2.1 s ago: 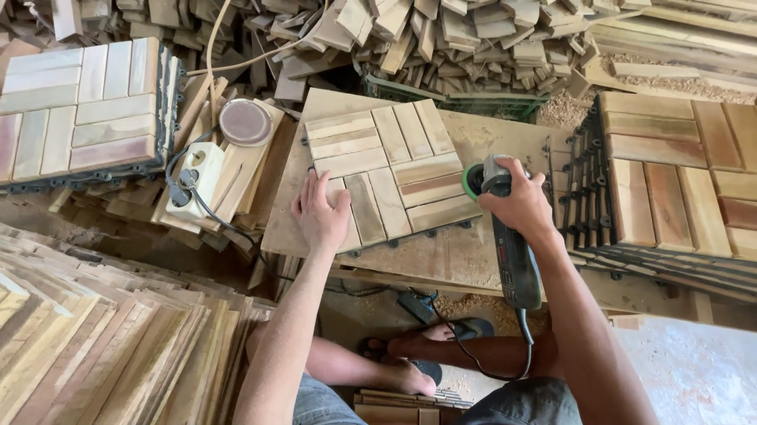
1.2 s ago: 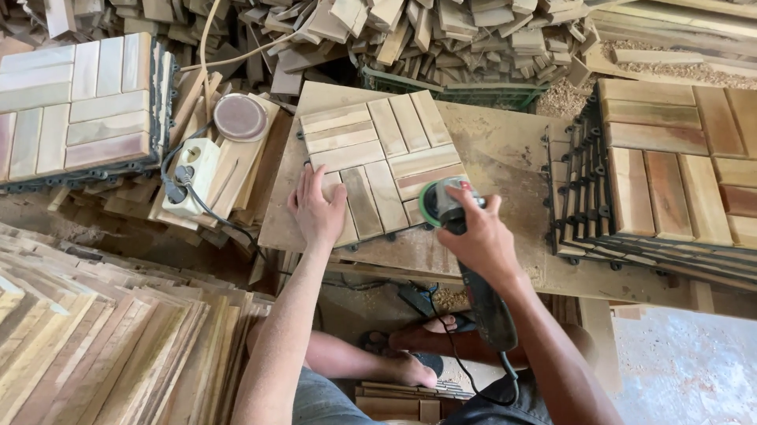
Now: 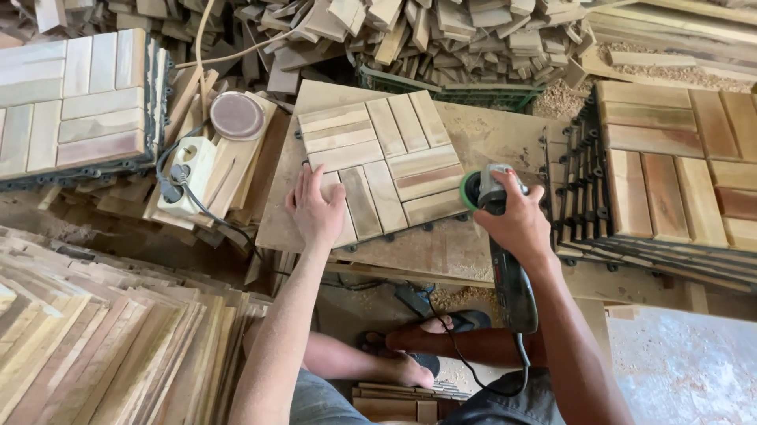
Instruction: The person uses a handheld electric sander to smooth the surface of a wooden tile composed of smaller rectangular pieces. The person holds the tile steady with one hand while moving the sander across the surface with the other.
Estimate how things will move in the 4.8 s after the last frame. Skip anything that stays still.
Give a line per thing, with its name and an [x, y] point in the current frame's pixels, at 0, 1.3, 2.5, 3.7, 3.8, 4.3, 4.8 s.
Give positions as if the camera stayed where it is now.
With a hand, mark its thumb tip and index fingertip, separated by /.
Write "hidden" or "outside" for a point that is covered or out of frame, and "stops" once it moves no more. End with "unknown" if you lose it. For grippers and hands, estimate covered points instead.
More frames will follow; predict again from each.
electric sander with green pad: [506, 246] [454, 238] [460, 212] [478, 185] [469, 188] [441, 194] [496, 187]
right hand: [477, 217]/[494, 177] [419, 215]/[426, 172] [430, 189]/[440, 148] [453, 159]/[466, 121] [441, 165]/[454, 126] [410, 172]/[417, 133] [474, 160]/[483, 123]

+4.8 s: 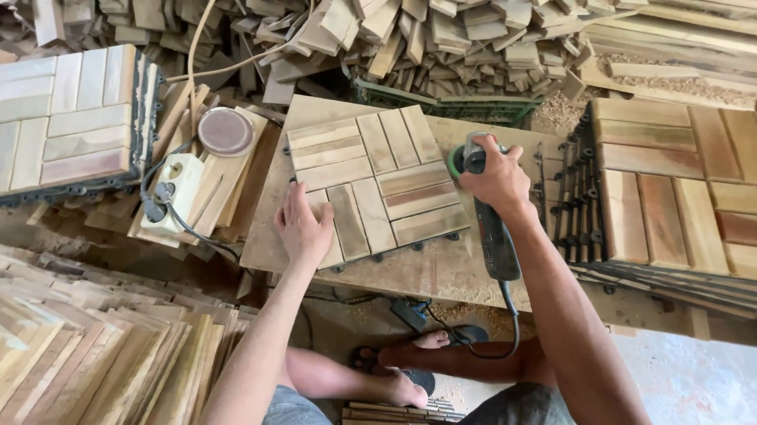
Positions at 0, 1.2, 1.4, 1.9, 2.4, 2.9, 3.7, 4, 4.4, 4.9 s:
electric sander with green pad: [488, 208] [477, 303] [459, 324] [508, 315] [480, 321] [458, 316] [471, 321] [494, 311] [495, 294] [486, 308]
square slatted wooden tile: [375, 181] [378, 215] [378, 217] [375, 217] [383, 204] [385, 198] stops
left hand: [328, 207]/[305, 184] [338, 161]/[325, 137] [330, 177]/[306, 150] [337, 229]/[303, 202] [345, 211]/[316, 185] [345, 205]/[318, 179] [340, 207]/[319, 182] stops
right hand: [465, 179]/[474, 142] [448, 291]/[451, 242] [424, 311]/[421, 262] [473, 285]/[486, 237] [445, 295]/[454, 247] [419, 289]/[432, 241] [437, 297]/[444, 246] [466, 281]/[479, 235] [470, 265]/[483, 222] [457, 283]/[466, 239]

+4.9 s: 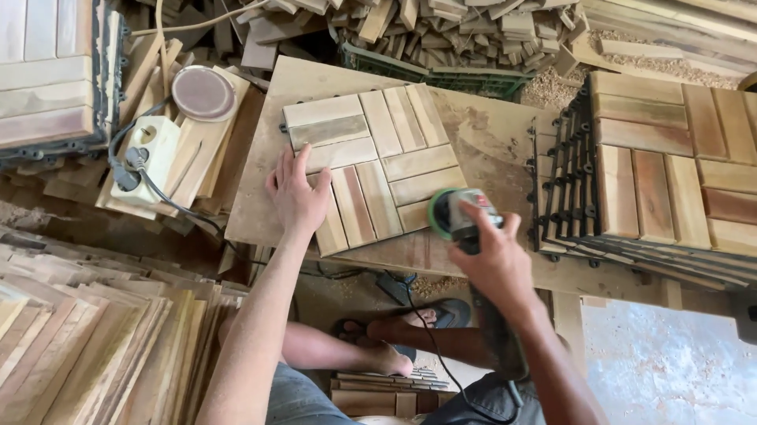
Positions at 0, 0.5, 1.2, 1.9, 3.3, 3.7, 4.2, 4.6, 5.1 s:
electric sander with green pad: [483, 279] [457, 278] [471, 266] [505, 257] [448, 268] [485, 257] [468, 250] [464, 247] [466, 244]
right hand: [455, 254]/[465, 211] [425, 256]/[433, 204] [443, 240]/[452, 196] [477, 228]/[494, 183] [418, 242]/[420, 195] [452, 229]/[464, 184] [440, 223]/[451, 178] [432, 222]/[442, 176] [436, 217]/[447, 172]

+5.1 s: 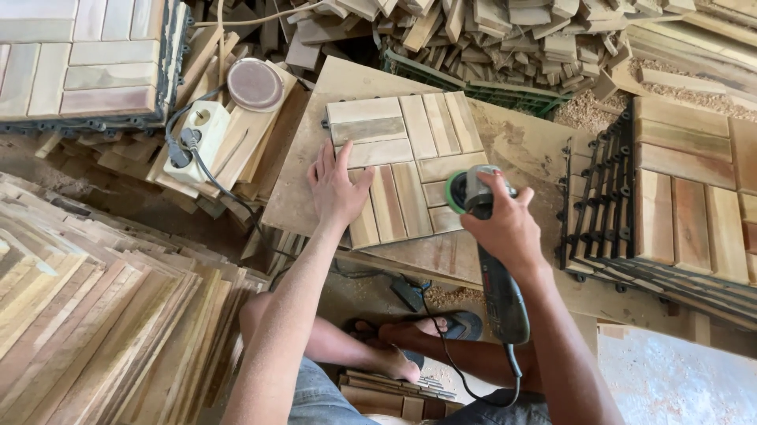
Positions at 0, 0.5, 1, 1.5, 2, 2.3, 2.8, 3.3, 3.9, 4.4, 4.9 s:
electric sander with green pad: [493, 251] [487, 251] [518, 245] [490, 234] [508, 199] [494, 256] [526, 239] [473, 249] [529, 231] [475, 246] [497, 238]
left hand: [374, 171]/[351, 145] [373, 171]/[350, 144] [375, 171]/[351, 145] [378, 174]/[353, 149] [377, 171]/[355, 146] [391, 169]/[367, 146] [379, 173]/[355, 147] stops
right hand: [465, 222]/[481, 179] [457, 223]/[469, 179] [491, 212]/[512, 172] [461, 221]/[471, 176] [485, 208]/[513, 170] [458, 222]/[477, 179] [497, 206]/[519, 166] [440, 219]/[450, 176] [507, 199]/[528, 158] [448, 214]/[457, 171] [473, 202]/[485, 162]

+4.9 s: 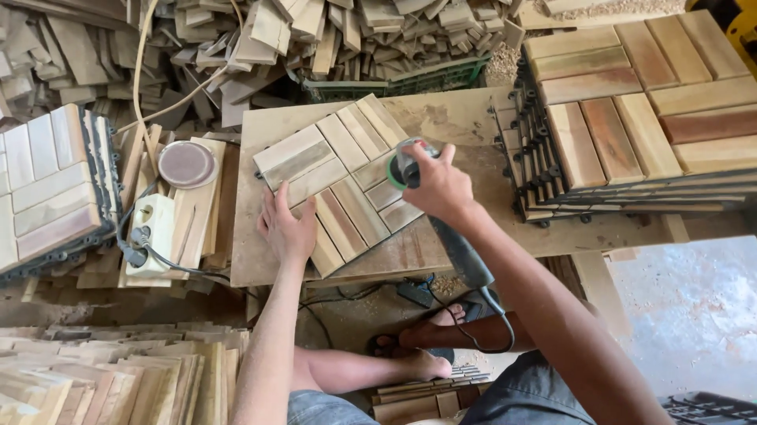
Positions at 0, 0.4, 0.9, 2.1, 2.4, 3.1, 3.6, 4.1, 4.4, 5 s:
electric sander with green pad: [446, 218] [440, 213] [414, 216] [409, 203] [397, 209] [398, 203] [417, 200] [405, 206] [400, 207] [435, 192]
right hand: [411, 195]/[407, 154] [405, 189]/[407, 147] [383, 197]/[375, 154] [373, 183]/[373, 142] [361, 191]/[355, 149] [363, 186]/[358, 146] [381, 179]/[381, 141] [370, 190]/[368, 147] [366, 193]/[360, 150] [403, 170]/[403, 132]

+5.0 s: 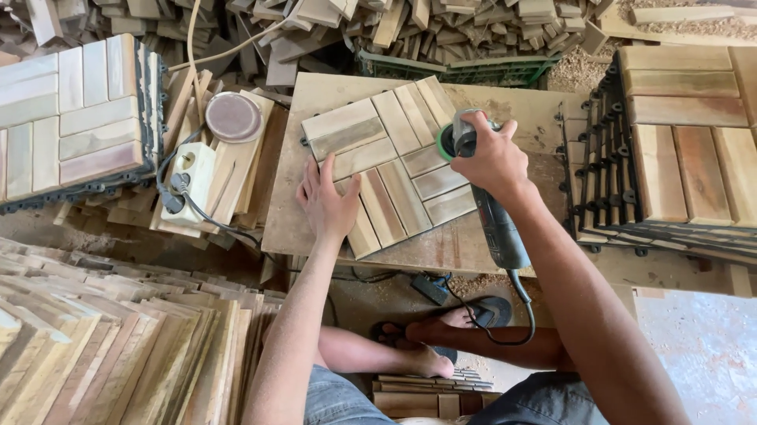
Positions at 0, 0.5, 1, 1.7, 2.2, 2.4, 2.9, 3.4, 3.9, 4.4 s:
electric sander with green pad: [487, 192] [461, 203] [481, 198] [487, 196] [451, 208] [474, 201] [505, 186] [514, 195] [512, 231] [467, 240]
right hand: [458, 164]/[466, 123] [428, 181]/[435, 137] [450, 174]/[459, 132] [454, 168]/[467, 124] [422, 183]/[422, 139] [446, 174]/[450, 131] [477, 157]/[486, 115] [487, 164]/[498, 124] [481, 201]/[491, 158] [436, 213]/[435, 170]

